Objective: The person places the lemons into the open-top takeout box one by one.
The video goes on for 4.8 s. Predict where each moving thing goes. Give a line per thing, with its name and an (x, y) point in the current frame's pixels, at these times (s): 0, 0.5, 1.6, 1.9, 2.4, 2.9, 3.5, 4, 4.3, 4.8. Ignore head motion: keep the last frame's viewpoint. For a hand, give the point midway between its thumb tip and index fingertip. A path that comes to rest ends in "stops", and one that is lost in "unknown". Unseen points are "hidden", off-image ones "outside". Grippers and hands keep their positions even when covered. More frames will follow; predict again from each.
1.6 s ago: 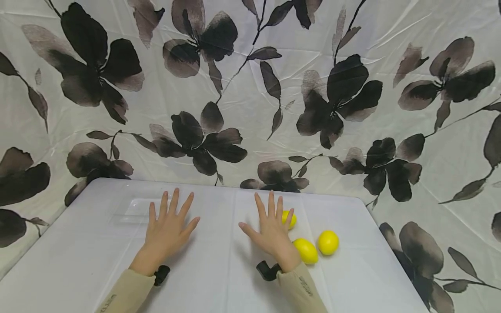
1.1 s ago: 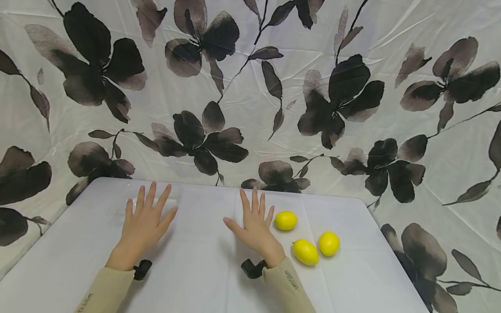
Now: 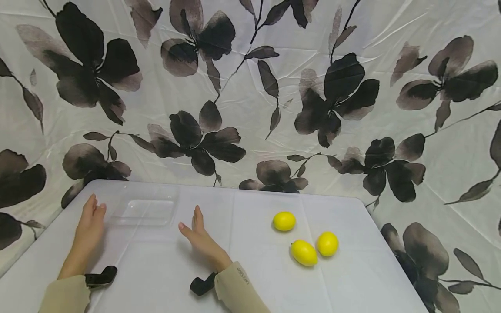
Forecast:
clear plastic takeout box: (144, 208) (144, 208) (151, 210) (153, 210) (156, 212) (163, 213) (176, 216) (192, 220) (202, 224) (214, 227)
left hand: (92, 198) (95, 203) (106, 206) (108, 206) (115, 209) (118, 208) (139, 205) (158, 203) (171, 201) (190, 201)
right hand: (184, 212) (168, 213) (172, 217) (174, 220) (177, 221) (183, 223) (200, 228) (213, 234) (223, 240) (232, 245)

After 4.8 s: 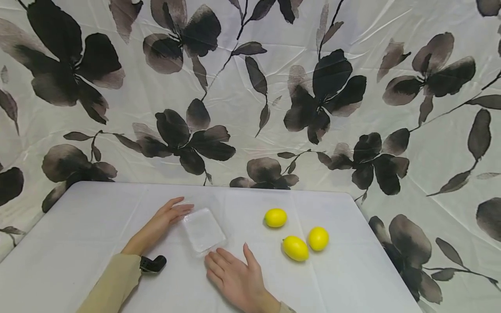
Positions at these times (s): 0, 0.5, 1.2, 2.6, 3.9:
clear plastic takeout box: (204, 227) (213, 232) (223, 232) stops
left hand: (179, 202) (190, 204) (202, 207) (201, 226) unknown

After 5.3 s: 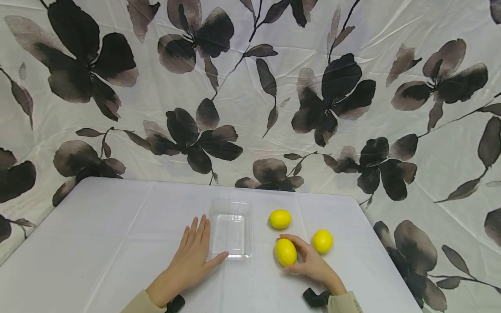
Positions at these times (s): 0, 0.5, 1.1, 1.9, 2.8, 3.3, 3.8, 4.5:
yellow lemon: (286, 252) (285, 250) (277, 235) (253, 205) (228, 212) (226, 218) stops
right hand: (274, 250) (274, 246) (266, 233) (241, 203) (217, 211) (217, 216) (217, 219) (220, 214)

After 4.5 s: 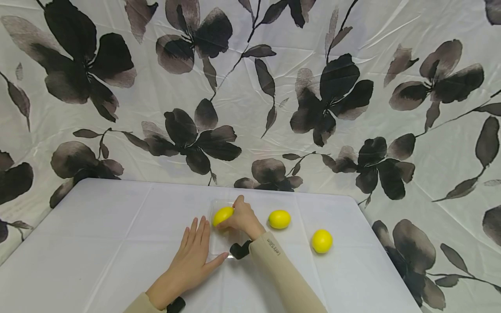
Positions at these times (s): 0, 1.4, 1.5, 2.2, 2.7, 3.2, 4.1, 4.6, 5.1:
right hand: (219, 215) (220, 216) (220, 215) (232, 202) (264, 192) (273, 205) (267, 212) (270, 213) (271, 210)

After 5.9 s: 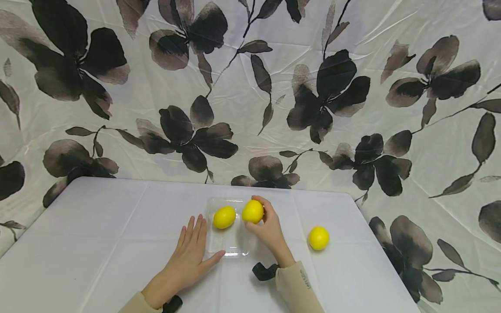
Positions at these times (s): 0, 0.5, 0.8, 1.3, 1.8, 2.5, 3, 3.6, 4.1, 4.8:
yellow lemon: (253, 212) (239, 224) (235, 228) stops
right hand: (243, 207) (229, 221) (226, 227) (224, 229) (226, 226) (224, 224) (250, 214) (299, 216) (303, 232) (301, 233)

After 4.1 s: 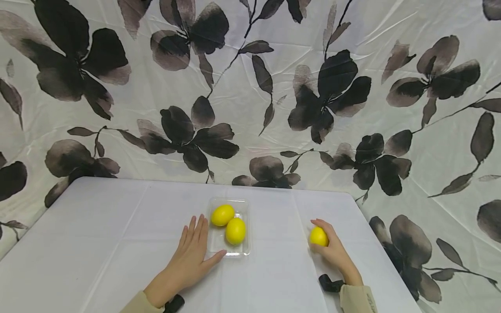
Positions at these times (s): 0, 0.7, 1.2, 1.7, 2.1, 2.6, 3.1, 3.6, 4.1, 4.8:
yellow lemon: (318, 237) (316, 237) (317, 235) (316, 233) (308, 223) (289, 212) (260, 208) (233, 222) (220, 233) (215, 236)
right hand: (303, 232) (302, 233) (304, 230) (303, 228) (295, 219) (277, 209) (249, 206) (222, 219) (210, 232) (205, 235)

